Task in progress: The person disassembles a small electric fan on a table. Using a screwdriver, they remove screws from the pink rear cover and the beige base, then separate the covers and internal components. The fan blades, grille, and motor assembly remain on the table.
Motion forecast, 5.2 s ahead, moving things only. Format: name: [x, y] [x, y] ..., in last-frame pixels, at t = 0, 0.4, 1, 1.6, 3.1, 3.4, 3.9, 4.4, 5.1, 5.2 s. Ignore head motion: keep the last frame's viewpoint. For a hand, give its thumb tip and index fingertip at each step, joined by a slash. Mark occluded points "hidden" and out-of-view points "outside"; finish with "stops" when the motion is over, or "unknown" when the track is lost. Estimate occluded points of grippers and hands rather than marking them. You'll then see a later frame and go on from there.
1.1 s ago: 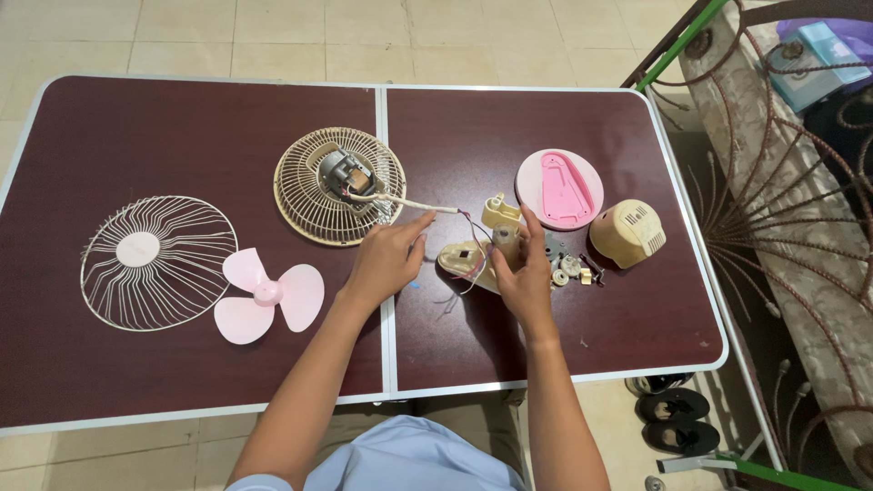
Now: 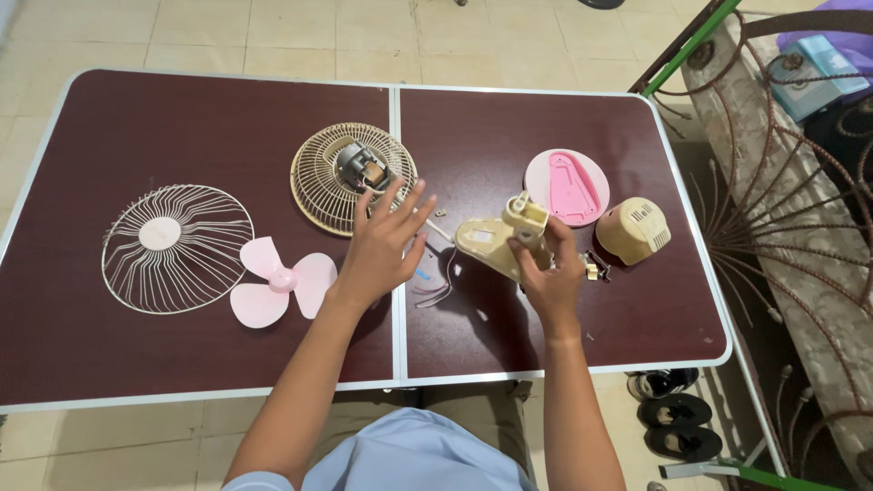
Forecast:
beige fan base with neck: [505, 243] [497, 232] [492, 220] [462, 183] [437, 176] [439, 184] [445, 175] [458, 177] [481, 179] [486, 181]
left hand: [424, 236]/[434, 199] [421, 254]/[421, 199] [433, 232]/[441, 209] [410, 182]/[416, 167] [404, 174]/[389, 163] [411, 172]/[390, 151] [411, 190]/[406, 182] [409, 197]/[425, 186] [423, 178]/[445, 168] [425, 176]/[446, 165]
right hand: [512, 241]/[538, 217] [512, 218]/[535, 194] [521, 190]/[532, 172] [470, 190]/[514, 127] [460, 191]/[462, 184] [471, 181]/[463, 182] [468, 199]/[469, 160] [492, 188]/[484, 166] [496, 210]/[490, 179] [493, 214]/[488, 182]

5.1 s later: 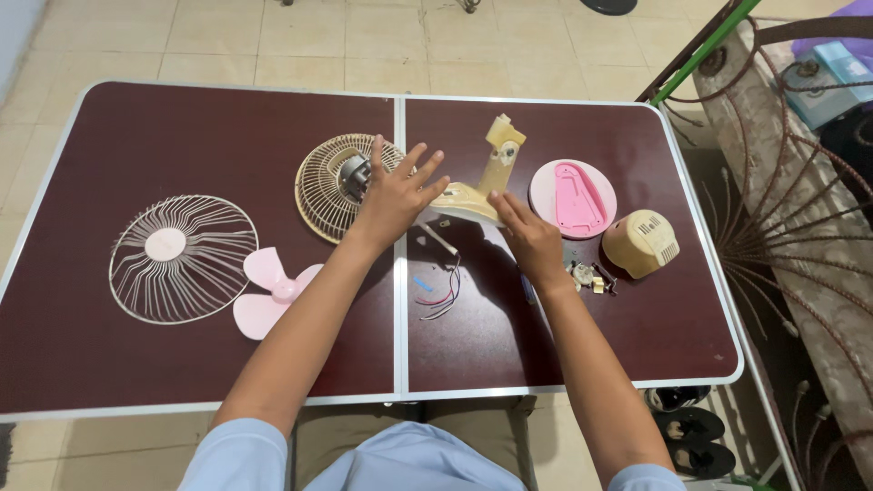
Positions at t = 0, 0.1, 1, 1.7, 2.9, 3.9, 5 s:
beige fan base with neck: [483, 192] [490, 192] [500, 159] [495, 165] [431, 165] stops
beige rear grille with motor: [352, 185] [352, 185] [352, 185] [352, 185] [352, 185] [354, 197] [424, 124]
left hand: [424, 191]/[446, 181] [427, 189]/[447, 178] [455, 194]/[480, 172] [451, 206]/[476, 181] [407, 235]/[401, 159] [341, 251]/[312, 176] [384, 239]/[369, 157]
right hand: [498, 223]/[492, 192] [496, 227]/[490, 195] [500, 209]/[506, 186] [501, 212]/[506, 199] [423, 200]/[428, 168] [340, 190]/[341, 159] [455, 116]/[450, 102]

